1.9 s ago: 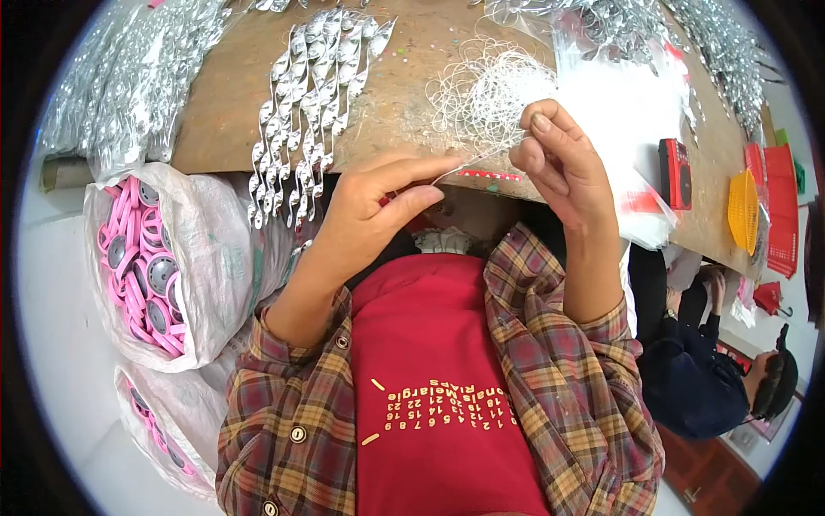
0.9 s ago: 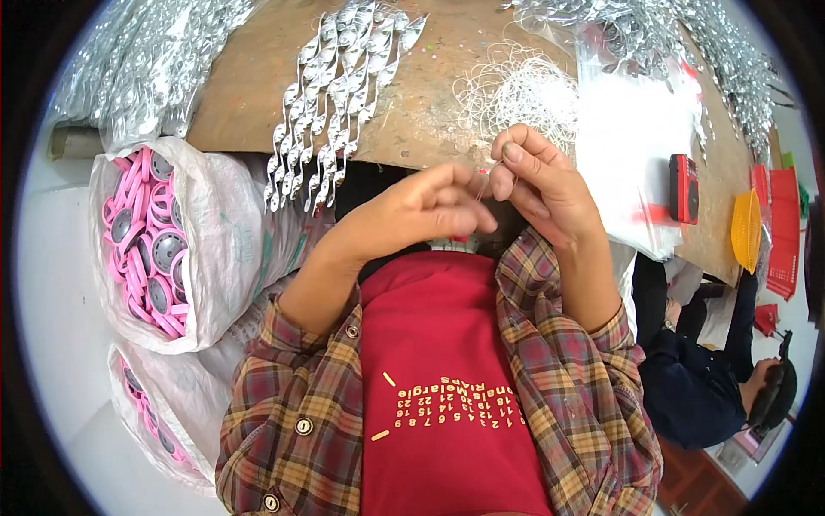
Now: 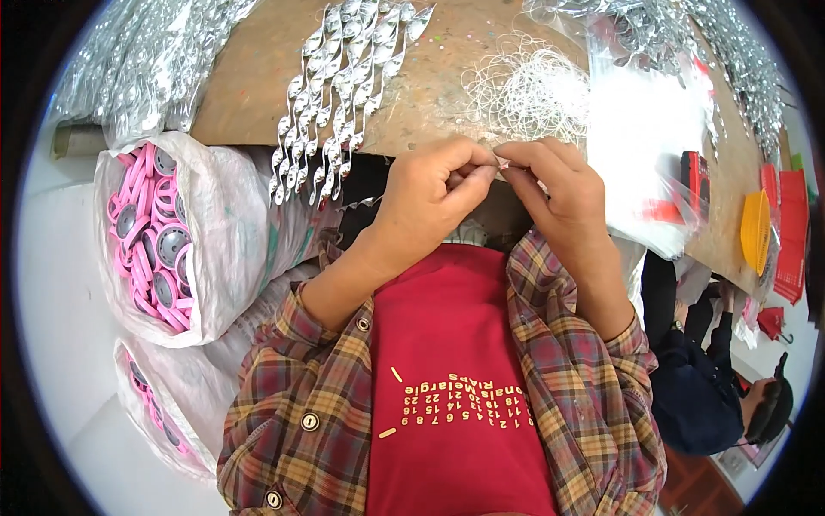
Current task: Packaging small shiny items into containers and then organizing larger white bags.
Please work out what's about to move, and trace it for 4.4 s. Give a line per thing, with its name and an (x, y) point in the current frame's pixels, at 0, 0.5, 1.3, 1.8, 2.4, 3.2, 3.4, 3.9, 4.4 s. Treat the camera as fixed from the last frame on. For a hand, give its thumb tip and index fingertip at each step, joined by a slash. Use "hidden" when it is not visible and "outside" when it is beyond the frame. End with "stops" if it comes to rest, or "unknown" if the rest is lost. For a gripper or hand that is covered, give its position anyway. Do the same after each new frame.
thin white string: (500, 163) (498, 158) (487, 161) (499, 166) (500, 181) (505, 165) (502, 163) (505, 160) (497, 159)
left hand: (486, 174)/(486, 172) (485, 167)/(494, 159) (482, 172)/(481, 163) (485, 166)/(496, 167) (491, 171)/(498, 174) (492, 171)/(502, 165) (487, 165)/(498, 159) stops

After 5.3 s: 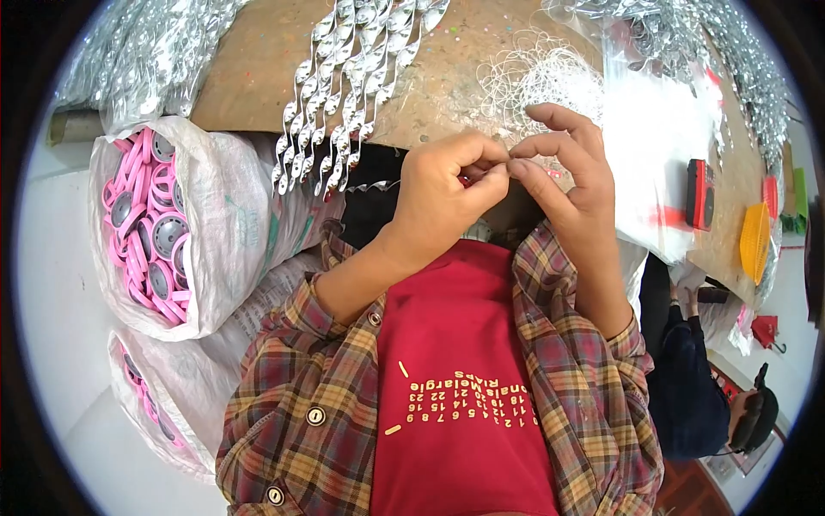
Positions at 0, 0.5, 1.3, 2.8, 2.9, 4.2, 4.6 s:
silver spiral rod: (385, 184) (371, 193) (386, 190) hidden hidden (390, 182) (374, 181)
thin white string: (508, 163) (518, 168) (530, 166) hidden hidden (540, 159) (521, 150)
left hand: (501, 170)/(504, 164) (506, 163)/(515, 165) (515, 168)/(521, 162) (500, 139)/(500, 139) (498, 138)/(498, 139) (529, 160)/(533, 144) (513, 135)/(521, 128)
right hand: (530, 164)/(532, 150) (533, 170)/(534, 158) (540, 168)/(543, 162) (693, 353)/(699, 343) (691, 353)/(698, 343) (557, 171)/(549, 167) (541, 166)/(530, 130)

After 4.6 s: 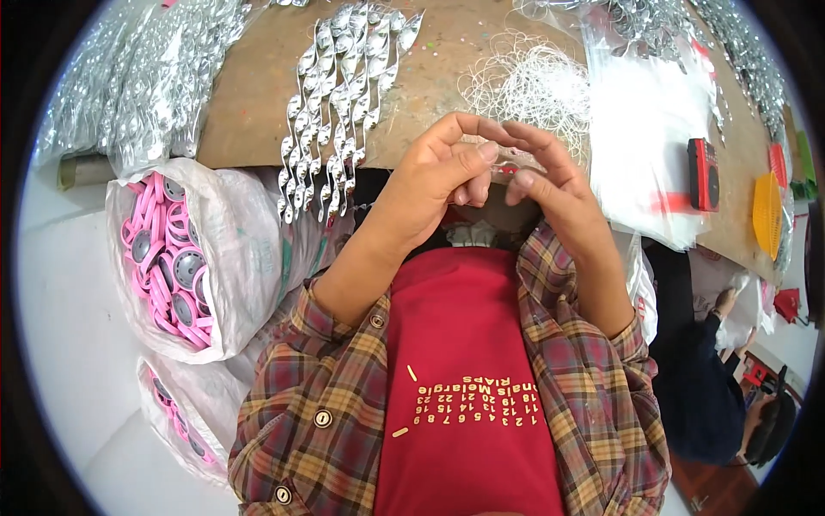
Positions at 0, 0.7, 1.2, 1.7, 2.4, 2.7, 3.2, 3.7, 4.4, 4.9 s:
silver spiral rod: (365, 206) (376, 207) (381, 210) (381, 210) (384, 212) (390, 216) (390, 217) (388, 209) (384, 224) (402, 224)
thin white string: (503, 157) (524, 169) (527, 170) (509, 165) (506, 173) (521, 171) (521, 176) (507, 175) (535, 184) (534, 195)
left hand: (489, 145)/(500, 136) (504, 173)/(507, 169) (512, 179)/(516, 171) (500, 175)/(499, 171) (502, 174)/(504, 175) (512, 183)/(516, 181) (509, 183)/(515, 175) (503, 189)/(501, 178) (515, 188)/(522, 187) (526, 197)/(528, 195)
right hand: (525, 171)/(512, 136) (547, 157)/(535, 157) (545, 161)/(539, 165) (536, 184)/(529, 158) (526, 186)/(520, 175) (539, 174)/(538, 166) (535, 181)/(531, 173) (525, 180)/(527, 167) (552, 187)/(547, 173) (549, 199)/(552, 195)

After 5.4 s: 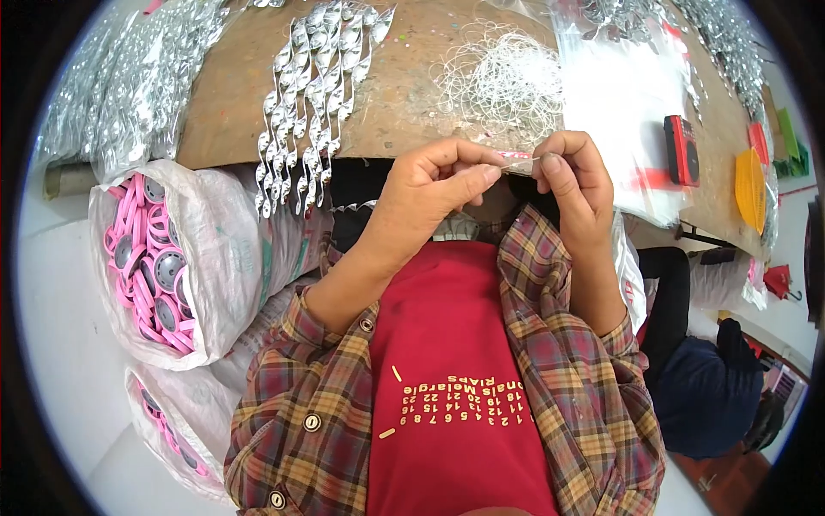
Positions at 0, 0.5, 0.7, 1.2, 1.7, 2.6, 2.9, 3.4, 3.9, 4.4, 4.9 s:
silver spiral rod: (366, 205) (444, 224) (472, 232) (530, 248) outside outside outside (455, 4) stops
thin white string: (520, 163) (515, 177) (533, 182) (621, 247) hidden hidden hidden hidden hidden hidden hidden
crumpled empty white bag: (628, 271) (628, 271) (628, 271) (628, 271) (628, 271) (554, 372) (548, 393) (635, 390) stops
white sack partly filled with pink wheels: (717, 281) (717, 281) (717, 281) (717, 281) (717, 281) (717, 281) (717, 281) (717, 281) (717, 281) (717, 281) (678, 268)
left hand: (489, 172)/(496, 168) (491, 181)/(493, 181) (522, 190)/(526, 188) (533, 264)/(545, 253) outside outside outside (571, 81)/(600, 65) (603, 179)/(638, 174) (589, 210)/(623, 205) (545, 228)/(578, 216)
right hand: (550, 157)/(544, 156) (506, 195)/(497, 165) (541, 199)/(548, 189) (682, 238)/(674, 238) (683, 334)/(689, 330) (481, 444)/(486, 445) (503, 457)/(506, 454) (684, 345)/(689, 346) (693, 331)/(703, 332) (694, 318)/(712, 320) (684, 276)/(711, 276)

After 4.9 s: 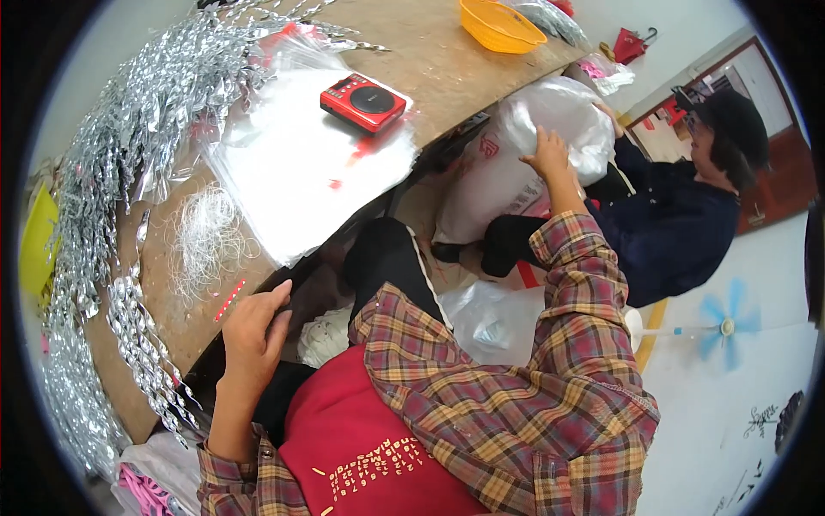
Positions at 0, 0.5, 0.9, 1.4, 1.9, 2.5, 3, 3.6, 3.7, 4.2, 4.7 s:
white sack partly filled with pink wheels: (528, 152) (513, 177) (520, 207) (493, 237) (479, 216) (497, 215) (487, 213) (467, 227) (469, 222) (468, 245) (472, 182)
left hand: (285, 315)/(288, 286) (301, 313)/(305, 288) (410, 288)/(418, 265) (441, 257)/(432, 242) (404, 234)/(415, 229) (431, 223)/(443, 223) (397, 215)/(416, 219) (412, 206)/(422, 199) (422, 216)/(425, 197) (424, 295)/(439, 265) (430, 215)/(433, 201)
right hand: (523, 157)/(544, 126) (486, 214)/(489, 213) (476, 259)/(475, 257) (453, 322)/(453, 314) (544, 222)/(545, 223) (530, 255)/(515, 243) (532, 267)/(511, 256) (544, 249)/(547, 243) (558, 251)/(576, 240) (503, 194)/(485, 185) (539, 115)/(552, 96)

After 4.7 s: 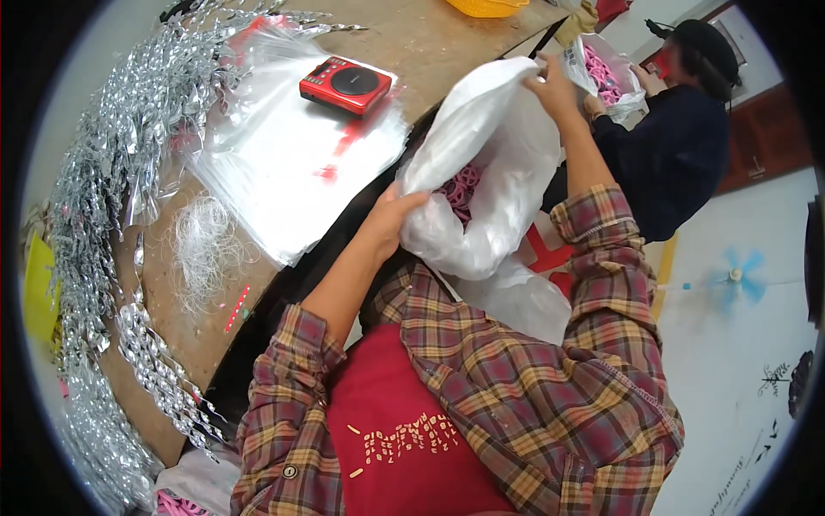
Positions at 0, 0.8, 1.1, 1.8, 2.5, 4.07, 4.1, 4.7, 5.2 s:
white sack partly filled with pink wheels: (477, 174) (510, 163) (516, 159) (524, 160) (514, 159) (511, 153) (512, 153) (487, 146) (491, 153)
left hand: (427, 193)/(428, 178) (436, 157)/(458, 159) (452, 160)/(455, 155) (471, 152)/(476, 126) (437, 141)/(449, 104) (461, 97)/(476, 66) (460, 97)/(473, 63) (426, 85)/(423, 55) (469, 77)/(459, 63)
right hand: (526, 77)/(538, 57) (591, 201)/(580, 190) (596, 203)/(586, 191) (589, 207)/(591, 196) (586, 215)/(574, 203) (584, 203)/(573, 194) (584, 203)/(572, 193) (565, 185)/(551, 176) (589, 186)/(577, 176)

